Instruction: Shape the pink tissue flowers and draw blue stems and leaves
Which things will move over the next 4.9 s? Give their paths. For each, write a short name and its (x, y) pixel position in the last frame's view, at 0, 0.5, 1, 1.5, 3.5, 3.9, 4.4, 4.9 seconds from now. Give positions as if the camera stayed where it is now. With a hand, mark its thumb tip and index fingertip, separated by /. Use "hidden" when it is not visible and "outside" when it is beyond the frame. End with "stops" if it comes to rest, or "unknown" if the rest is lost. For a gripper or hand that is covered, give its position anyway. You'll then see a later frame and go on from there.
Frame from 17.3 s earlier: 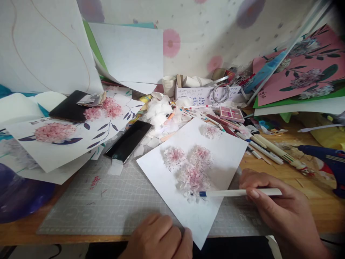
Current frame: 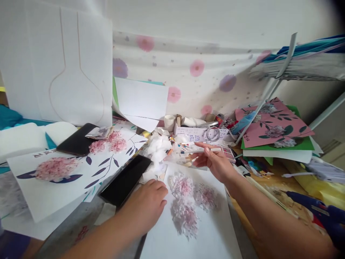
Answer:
white marker pen with blue tip: (204, 150) (199, 164) (201, 165) (229, 168) outside (256, 228) (258, 229) (321, 255)
left hand: (162, 200)/(166, 202) (158, 211)/(165, 206) (159, 208)/(165, 205) (157, 206)/(164, 201) (158, 204)/(162, 200) (158, 202)/(161, 199) (159, 202)/(162, 199) (161, 202)/(163, 197)
right hand: (203, 148)/(195, 150) (190, 162)/(193, 165) (191, 167)/(192, 169) (212, 165)/(218, 170) (269, 247)/(258, 245) (227, 218)/(231, 223) (232, 224)/(235, 231) (278, 238)/(284, 247)

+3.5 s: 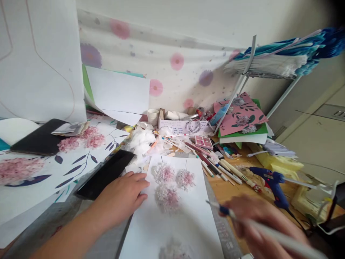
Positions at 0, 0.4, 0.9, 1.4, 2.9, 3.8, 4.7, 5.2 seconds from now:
white marker pen with blue tip: (264, 230) (224, 198) (226, 199) (264, 207) (210, 224) (205, 181) (237, 211) (243, 224)
left hand: (142, 194)/(147, 191) (142, 193)/(146, 191) (143, 193)/(147, 190) (145, 193)/(148, 188) (143, 195)/(149, 188) (143, 196)/(148, 190) (145, 212)/(150, 191) (141, 220)/(140, 210)
right hand: (231, 209)/(225, 210) (203, 195)/(206, 198) (206, 199)/(209, 204) (238, 202)/(242, 208) (190, 219)/(192, 228) (188, 179)/(191, 184) (210, 200)/(206, 194) (217, 202)/(209, 192)

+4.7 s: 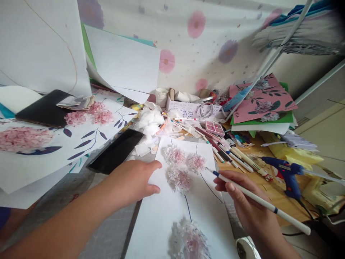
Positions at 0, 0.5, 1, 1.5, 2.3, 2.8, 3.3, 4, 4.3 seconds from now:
white marker pen with blue tip: (253, 196) (258, 208) (229, 191) (229, 196) (229, 194) (230, 208) (248, 185) (238, 189) (232, 194)
left hand: (155, 189)/(158, 171) (151, 195)/(150, 186) (152, 197)/(147, 191) (150, 198)/(146, 191) (151, 198)/(146, 192) (151, 197)/(146, 191) (172, 179)/(174, 176) (188, 192)/(188, 185) (183, 193)/(187, 185)
right hand: (224, 184)/(218, 178) (230, 185)/(221, 176) (207, 181)/(209, 186) (207, 183)/(208, 190) (207, 181)/(208, 186) (206, 192)/(207, 198) (224, 174)/(225, 176) (219, 180)/(221, 185) (213, 185)/(216, 190)

